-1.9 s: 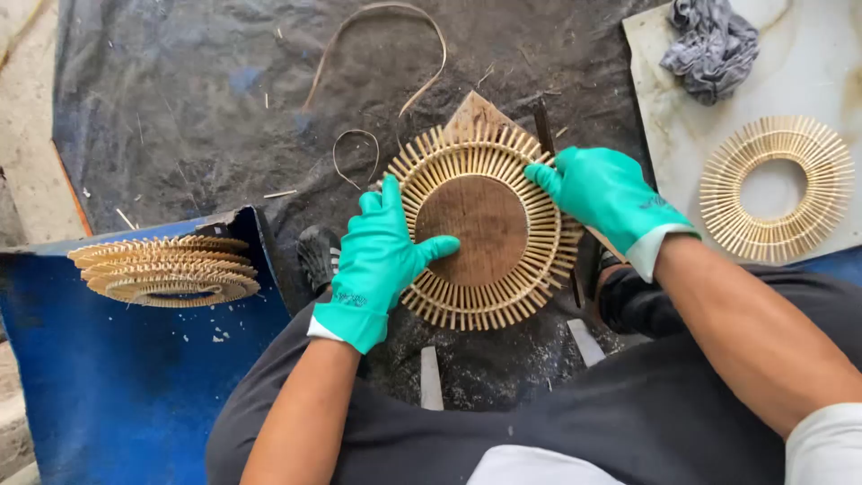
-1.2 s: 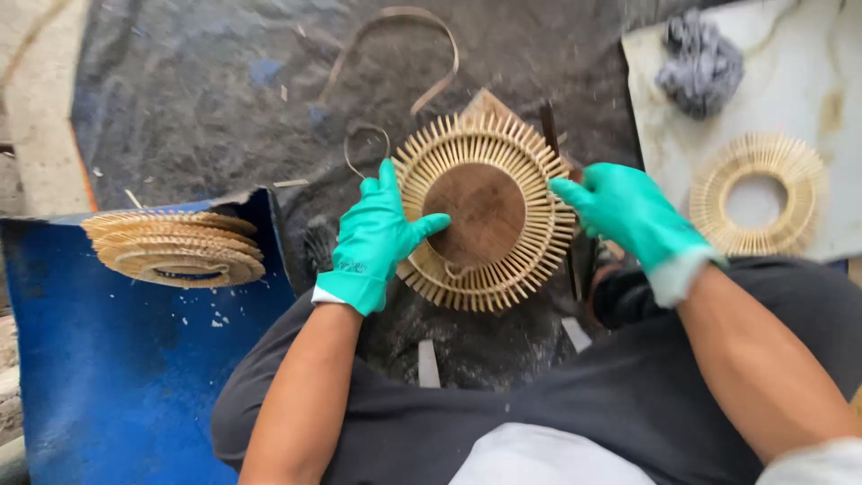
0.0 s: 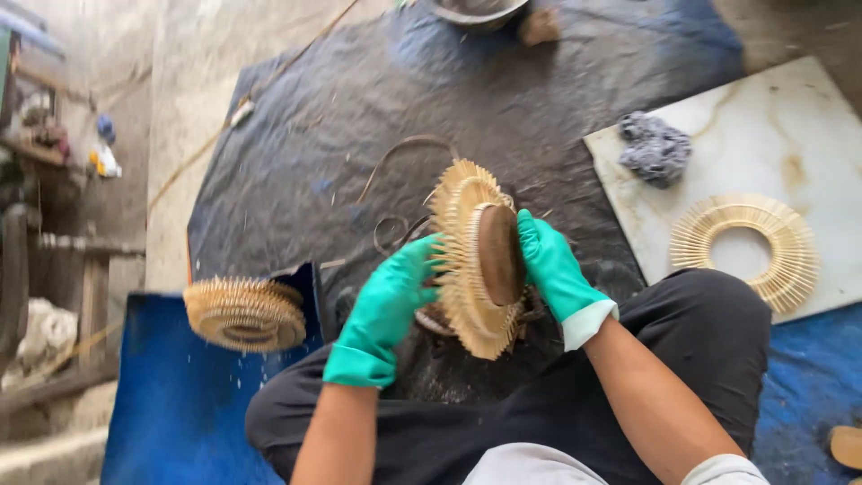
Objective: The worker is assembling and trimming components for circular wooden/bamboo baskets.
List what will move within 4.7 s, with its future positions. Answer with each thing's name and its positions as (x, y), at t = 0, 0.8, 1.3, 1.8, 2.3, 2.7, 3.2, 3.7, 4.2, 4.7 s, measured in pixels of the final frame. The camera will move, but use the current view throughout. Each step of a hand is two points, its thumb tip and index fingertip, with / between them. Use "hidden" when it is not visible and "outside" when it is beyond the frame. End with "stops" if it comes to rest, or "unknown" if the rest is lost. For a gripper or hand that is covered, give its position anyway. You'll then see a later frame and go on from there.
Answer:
spoked bamboo ring: (477, 259) (470, 259) (452, 272) (452, 267) (455, 266) (457, 263) stops
round wooden disc: (500, 256) (469, 256) (457, 266) (452, 261) (453, 261) (456, 257) (458, 253) stops
long dark metal blade: (513, 237) (513, 237) (513, 237) (536, 255) (568, 262) (638, 278) (578, 349) (582, 351) stops
left hand: (427, 260)/(444, 241) (470, 258)/(457, 240) (477, 295)/(449, 235) (468, 298)/(471, 235) (488, 285)/(458, 231) (495, 281)/(464, 226) (488, 291)/(481, 228) (484, 298)/(484, 230) (496, 282)/(476, 227) (489, 291)/(489, 237)
right hand: (519, 216)/(520, 235) (576, 250)/(570, 268) (552, 264)/(567, 267) (539, 287)/(556, 288) (579, 269)/(571, 265) (658, 279)/(665, 237) (589, 323)/(582, 308) (580, 319)/(575, 311) stops

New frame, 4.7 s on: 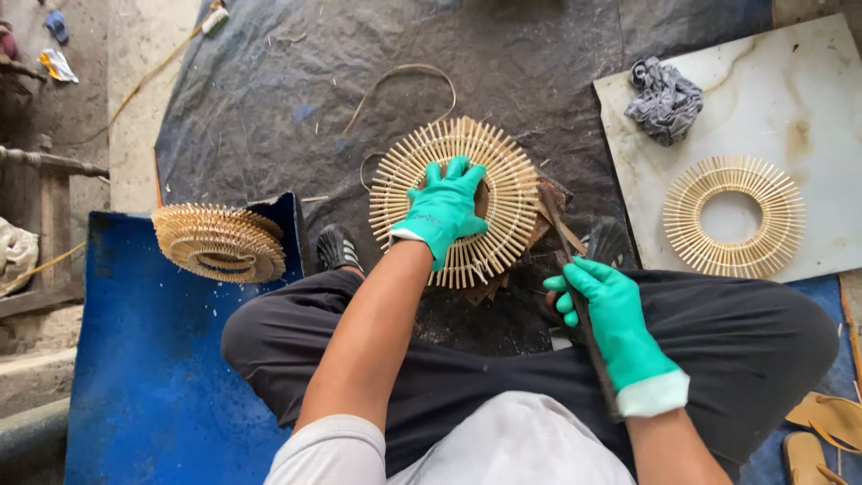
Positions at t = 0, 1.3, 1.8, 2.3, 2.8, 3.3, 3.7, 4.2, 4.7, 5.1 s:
long dark metal blade: (579, 299) (580, 302) (585, 309) (584, 304) (587, 316) (583, 309) (583, 309) (588, 316) (582, 310) (582, 312)
left hand: (480, 233)/(485, 175) (493, 231)/(487, 180) (489, 234)/(480, 173) (483, 244)/(486, 182) (489, 233)/(480, 180) (485, 239)/(485, 178) (479, 246)/(487, 185) (486, 241)/(474, 175) (479, 245)/(478, 178) (483, 242)/(483, 193)
right hand: (569, 268)/(563, 262) (571, 270)/(562, 268) (571, 274)/(561, 275) stops

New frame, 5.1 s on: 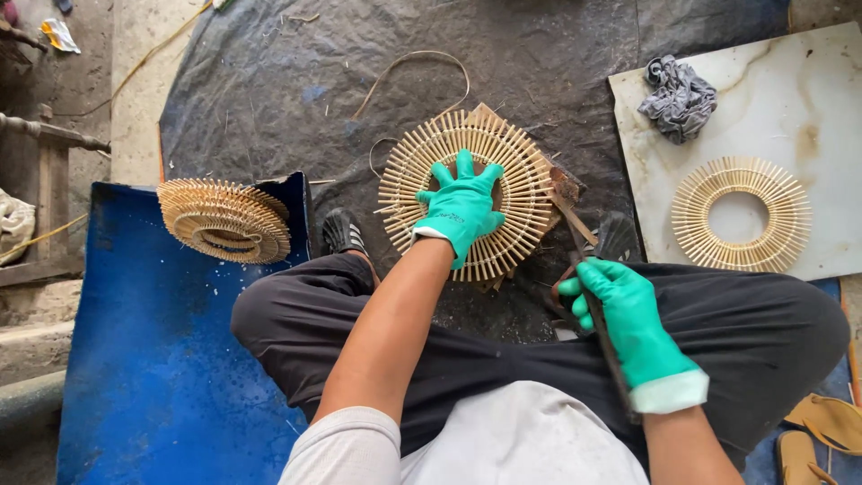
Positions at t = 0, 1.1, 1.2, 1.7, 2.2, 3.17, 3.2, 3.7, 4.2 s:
left hand: (500, 227)/(501, 179) (497, 226)/(497, 168) (495, 227)/(497, 167) (492, 230)/(493, 164) (499, 229)/(500, 173) (493, 226)/(493, 167) stops

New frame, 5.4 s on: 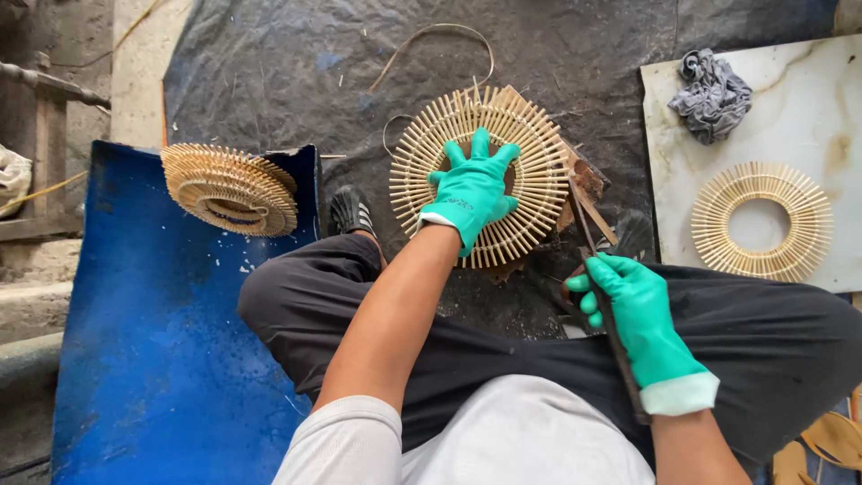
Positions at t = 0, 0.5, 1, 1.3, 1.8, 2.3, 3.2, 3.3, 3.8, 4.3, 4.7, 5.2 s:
long dark metal blade: (605, 299) (603, 287) (608, 289) (605, 291) (608, 283) (608, 287) (604, 286) (609, 286) (609, 286) (609, 282) (613, 281) (617, 285)
left hand: (512, 208)/(516, 150) (508, 214)/(510, 141) (513, 210)/(516, 150) (510, 212)/(515, 148) (504, 215)/(511, 140) (511, 211)/(517, 149) (509, 213)/(517, 145) (521, 200)/(521, 144) (513, 209)/(525, 153) (527, 200)/(522, 141) (523, 205)/(525, 145) (517, 212)/(519, 135)
right hand: (597, 261)/(585, 269) (594, 256)/(584, 261) (598, 257)/(589, 261) (603, 256)/(593, 261) (599, 254)/(590, 256) (601, 254)/(593, 251) (602, 252)/(593, 252) (599, 253)/(591, 253) (604, 249)/(594, 249) (600, 249)/(591, 249) (606, 249)/(594, 252) (608, 251)/(598, 252)

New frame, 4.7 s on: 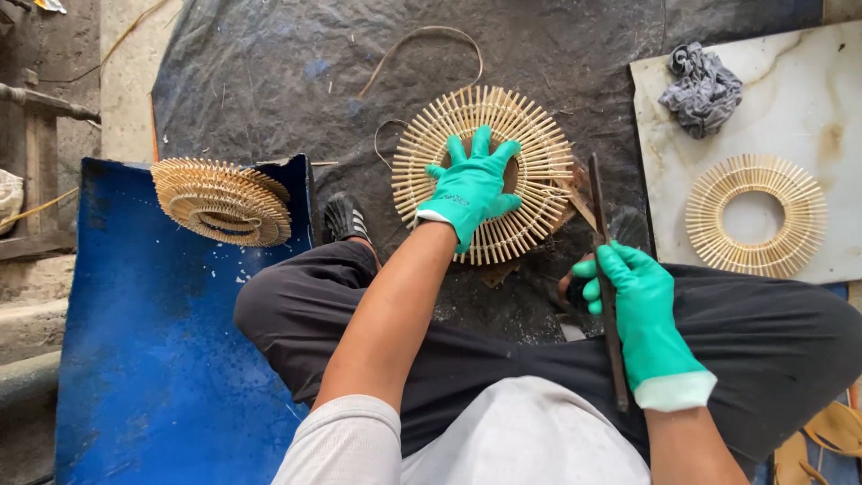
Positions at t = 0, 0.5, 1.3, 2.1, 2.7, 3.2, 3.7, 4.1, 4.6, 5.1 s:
spoked bamboo ring: (482, 175) (486, 174) (500, 179) (490, 189) (477, 196) (460, 205) (456, 205) (450, 210) (452, 217) (526, 215)
round wooden disc: (482, 171) (484, 172) (489, 176) (482, 177) (475, 179) (468, 184) (474, 193) stops
long dark metal blade: (607, 282) (612, 286) (606, 282) (600, 289) (595, 289) (581, 283) (619, 246) (559, 147) (511, 197) (705, 174)
left hand: (515, 208)/(515, 147) (510, 214)/(509, 137) (507, 220)/(500, 143) (491, 213)/(465, 155) (482, 206)/(447, 168) (466, 215)/(445, 191) (417, 209)/(420, 202) (425, 212)/(426, 202) (416, 222)/(417, 213) (414, 242)/(416, 245)
right hand: (599, 250)/(588, 253) (602, 252)/(591, 252) (601, 251)/(592, 252) (593, 254)/(584, 254) (588, 250)/(580, 249) (577, 248)/(569, 246) (627, 208)/(616, 200) (511, 157)/(523, 143) (485, 207)/(492, 187) (706, 159)/(722, 54)

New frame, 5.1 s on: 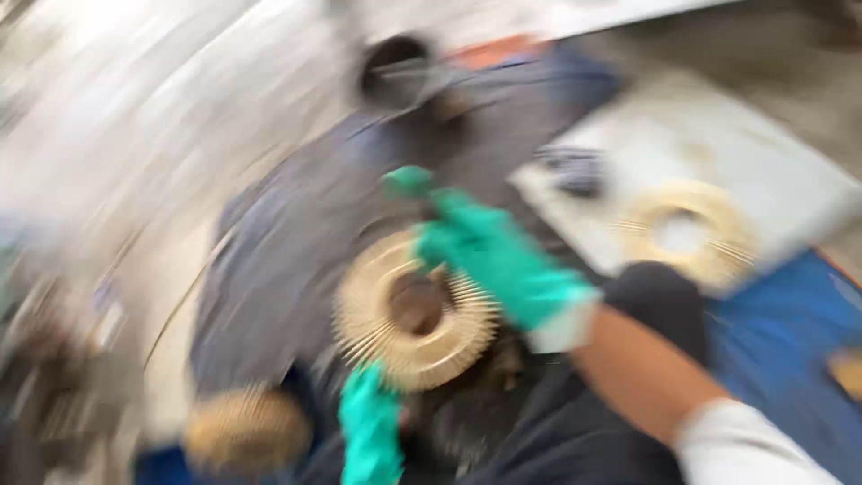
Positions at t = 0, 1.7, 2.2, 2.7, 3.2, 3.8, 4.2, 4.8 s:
spoked bamboo ring: (415, 310) hidden hidden hidden (630, 236) stops
long dark metal blade: (438, 242) hidden hidden hidden (456, 296) (461, 261) (467, 263) (467, 364)
spoked bamboo ring: (245, 434) (245, 434) (224, 444) outside (301, 303) (350, 259) (300, 253) (313, 268)
left hand: (375, 371)/(377, 373) (241, 426)/(202, 464) (216, 418)/(204, 438) outside (225, 392)/(223, 374) (270, 346)/(279, 320) (293, 338)/(276, 322) (274, 346)/(256, 333)

